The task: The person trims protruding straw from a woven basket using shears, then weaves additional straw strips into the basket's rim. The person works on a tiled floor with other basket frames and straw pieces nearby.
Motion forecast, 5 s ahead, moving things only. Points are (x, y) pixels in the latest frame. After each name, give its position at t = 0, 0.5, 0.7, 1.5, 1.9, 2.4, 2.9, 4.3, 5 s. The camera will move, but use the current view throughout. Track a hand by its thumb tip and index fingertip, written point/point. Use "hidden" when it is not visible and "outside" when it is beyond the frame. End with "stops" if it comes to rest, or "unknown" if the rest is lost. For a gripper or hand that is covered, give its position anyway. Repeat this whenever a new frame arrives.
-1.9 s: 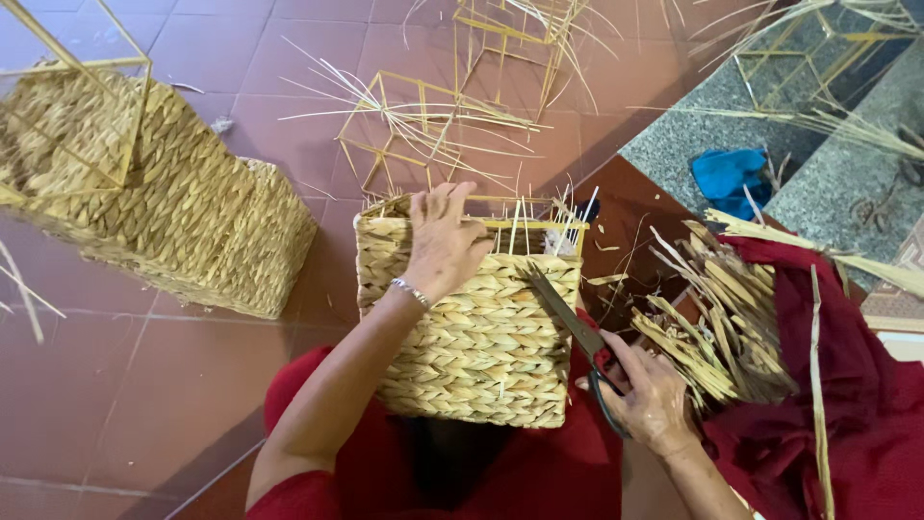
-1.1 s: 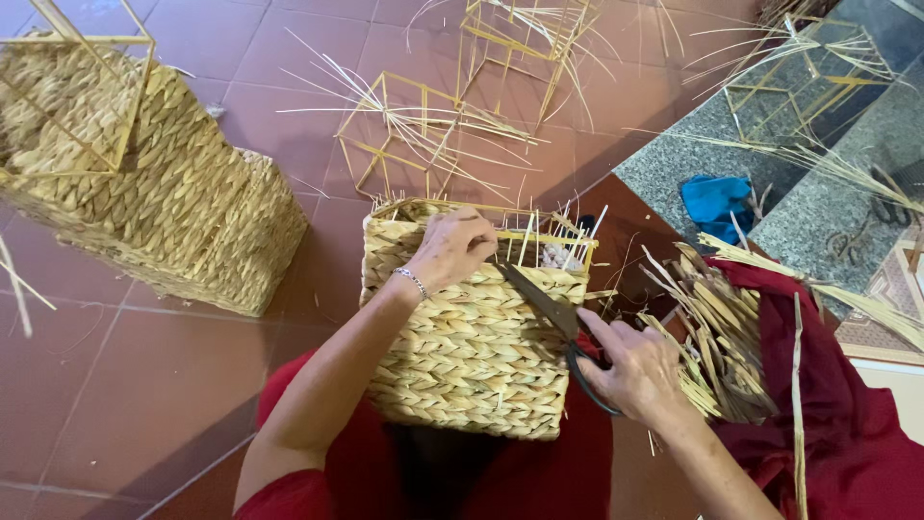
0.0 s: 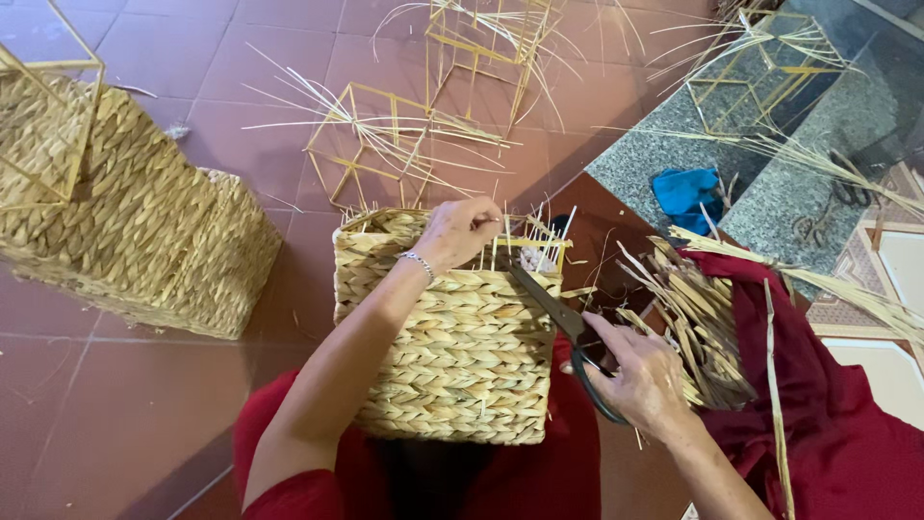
partly woven straw basket: (448, 338) (450, 337) (449, 339) (455, 335) (447, 346) (455, 370) (445, 343) (449, 363) (452, 362)
black-handled shears: (573, 328) (552, 295) (546, 296) (647, 377) (633, 488) outside outside hidden hidden
flat straw strip: hidden hidden hidden hidden hidden hidden hidden (541, 315) (558, 301)
left hand: (498, 227)/(497, 220) (497, 231)/(496, 227) (499, 233)/(499, 232) (415, 241)/(414, 237) (400, 258)/(398, 257) (385, 308)/(379, 305) (375, 273)/(363, 279) (457, 293)/(459, 277) (464, 285)/(464, 284)
right hand: (579, 361)/(590, 312) (562, 335)/(570, 279) (553, 335)/(564, 280) (632, 390)/(654, 364) (621, 507)/(650, 483) outside/(632, 503) (670, 413)/(673, 410) (559, 331)/(569, 336) (514, 295)/(516, 284)

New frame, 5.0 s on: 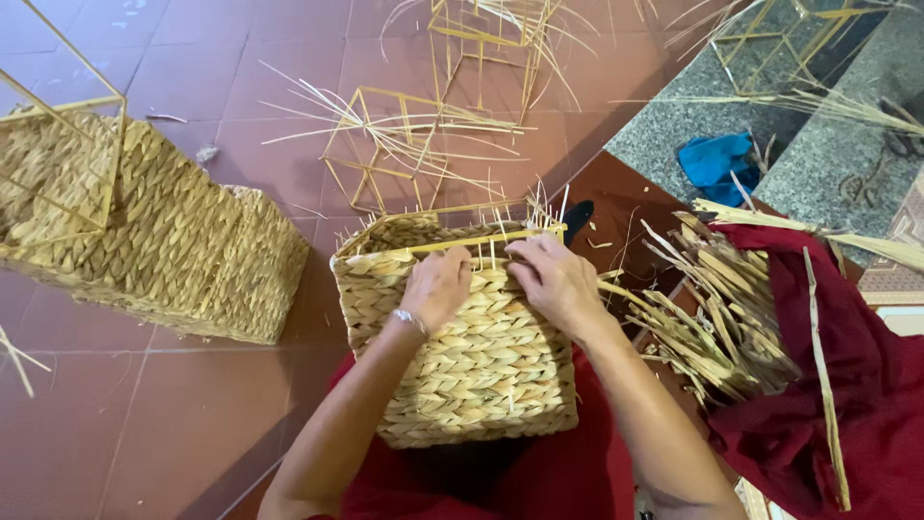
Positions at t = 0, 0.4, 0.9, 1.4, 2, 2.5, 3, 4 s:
flat straw strip: (556, 269) (549, 268) (508, 268) (479, 253) (494, 270) (492, 272) (463, 278) (543, 280)
left hand: (465, 262)/(466, 261) (452, 282)/(446, 280) (414, 288)/(406, 296) (417, 293)/(409, 307) (446, 297)/(434, 308) (431, 280)/(414, 292) (356, 302)/(348, 312) (501, 274)/(516, 257)
right hand: (512, 267)/(514, 256) (508, 263)/(517, 264) (507, 272)/(519, 268) (521, 271)/(537, 255) (565, 321)/(572, 319) (548, 278)/(566, 279) (516, 278)/(525, 280) (581, 281)/(589, 280)

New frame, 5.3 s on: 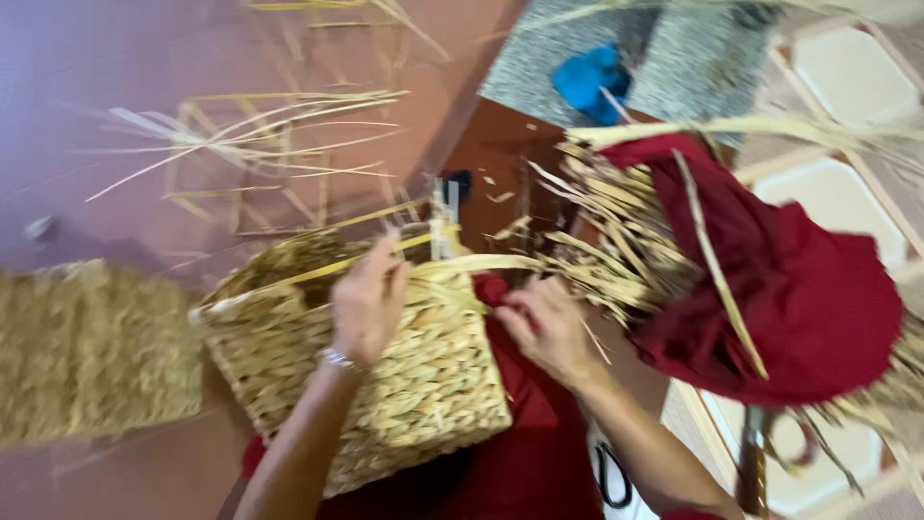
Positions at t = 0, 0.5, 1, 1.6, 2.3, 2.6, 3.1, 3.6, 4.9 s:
partly woven straw basket: (368, 361) (363, 338) (378, 352) (370, 362) (369, 359) (371, 364) (371, 363) (375, 360) (368, 364)
flat straw strip: (469, 266) (455, 254) (470, 263) (490, 267) (456, 280) (471, 259) (503, 281) (470, 279) (497, 284)
long flat straw strip: hidden hidden (590, 206) (503, 257) (485, 247) (484, 252) (482, 245) (518, 271) (527, 210)
left hand: (407, 266)/(394, 235) (389, 263)/(389, 256) (402, 277)/(398, 270) (416, 290)/(411, 282) (416, 255)/(410, 227) (424, 267)/(439, 254) (443, 259)/(438, 234) (437, 257)/(432, 253) (448, 283)/(443, 254)
right hand: (500, 309)/(510, 292) (563, 256)/(561, 259) (588, 215)/(588, 215) (430, 268)/(438, 261) (483, 308)/(498, 294) (498, 259)/(502, 244) (496, 236)/(501, 231) (482, 265)/(495, 260) (477, 258)/(472, 246)

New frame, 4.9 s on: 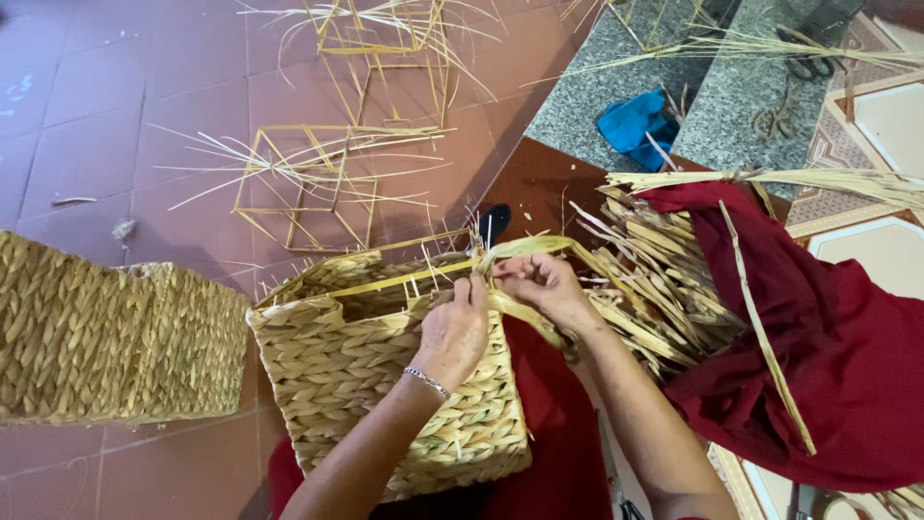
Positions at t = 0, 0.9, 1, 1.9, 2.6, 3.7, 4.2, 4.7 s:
flat straw strip: (523, 313) (517, 307) (518, 307) (517, 304) (532, 306) (516, 304) (511, 270) (486, 302)
long flat straw strip: (556, 244) (584, 328) (585, 328) (456, 250) (510, 263) (750, 349) stops
left hand: (475, 308)/(473, 280) (377, 325)/(384, 312) (414, 326)/(418, 303) (381, 239)/(400, 240) (410, 264)/(421, 259) (499, 273)/(489, 282) (510, 282)/(496, 286) (425, 288)/(425, 296)
right hand: (505, 286)/(502, 275) (519, 274)/(508, 264) (514, 268)/(507, 271) (526, 258)/(517, 266) (576, 270)/(568, 270) (542, 315)/(530, 295) (516, 264)/(512, 260) (537, 255)/(539, 245)

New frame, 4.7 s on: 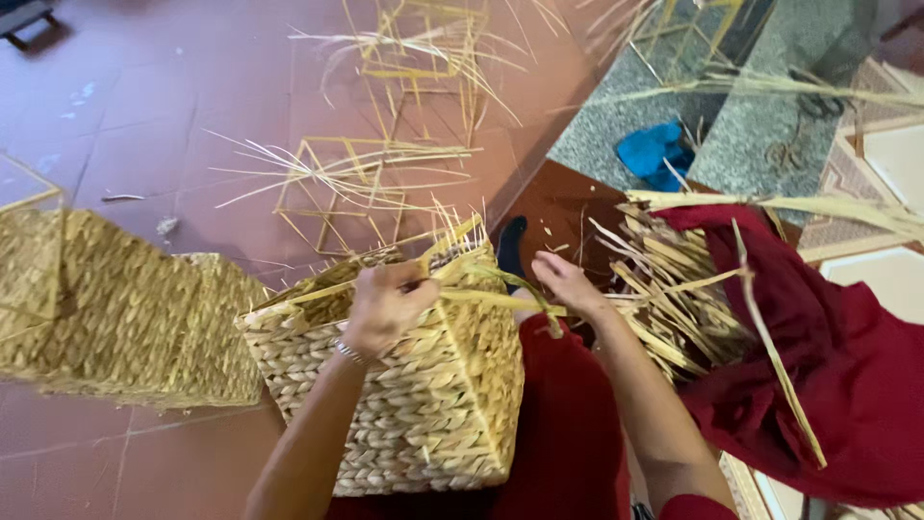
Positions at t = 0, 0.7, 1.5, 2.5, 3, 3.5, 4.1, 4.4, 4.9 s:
partly woven straw basket: (397, 376) (421, 346) (417, 352) (416, 353) (422, 351) (435, 342) (407, 345) (420, 340) (425, 344)
flat straw strip: (488, 298) (418, 384) (387, 337) (381, 328) (394, 331) (445, 340) (434, 356) (444, 358) (399, 338)
flat straw strip: hidden hidden hidden hidden hidden hidden hidden (624, 244) (446, 288)
left hand: (431, 283)/(431, 291) (296, 317)/(301, 320) (317, 306)/(306, 286) (330, 308)/(322, 292) (327, 283)/(316, 282) (317, 308)/(317, 302) (289, 328)/(291, 324) (303, 328)/(303, 323) (322, 311)/(314, 310)
right hand: (535, 263)/(537, 255) (505, 333)/(521, 309) (368, 298)/(352, 285) (358, 280)/(371, 277) (398, 290)/(406, 294) (591, 311)/(593, 317) (618, 265)/(621, 257) (616, 247)/(619, 248) (411, 295)/(415, 290)

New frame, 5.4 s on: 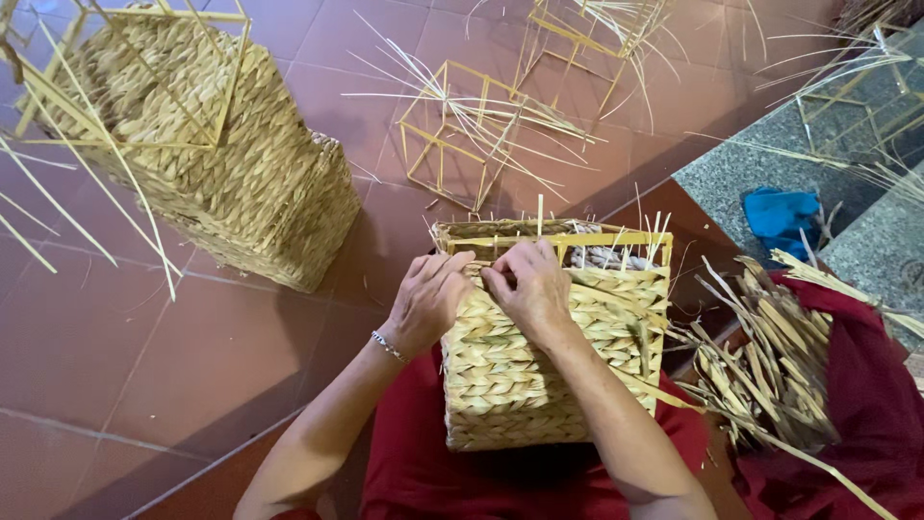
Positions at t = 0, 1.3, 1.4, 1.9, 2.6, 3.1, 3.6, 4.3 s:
flat straw strip: (556, 344) (549, 307) (546, 310) (532, 305) (547, 320) (562, 331) (538, 312) (561, 287)
flat straw strip: (585, 289) (600, 285) (602, 285) (615, 320) (590, 278) (588, 274) (589, 293) (633, 300)
left hand: (466, 288)/(464, 282) (500, 280)/(498, 263) (492, 286)/(493, 281) (487, 266)/(492, 253) (498, 285)/(508, 277) (516, 291)/(515, 257) (505, 261)/(499, 260) (511, 278)/(526, 269)
right hand: (485, 271)/(499, 272) (539, 270)/(558, 262) (537, 268)/(562, 264) (544, 312)/(558, 293) (552, 255)/(549, 259) (558, 259)/(559, 258) (535, 272)/(549, 273) (587, 289)/(588, 287)

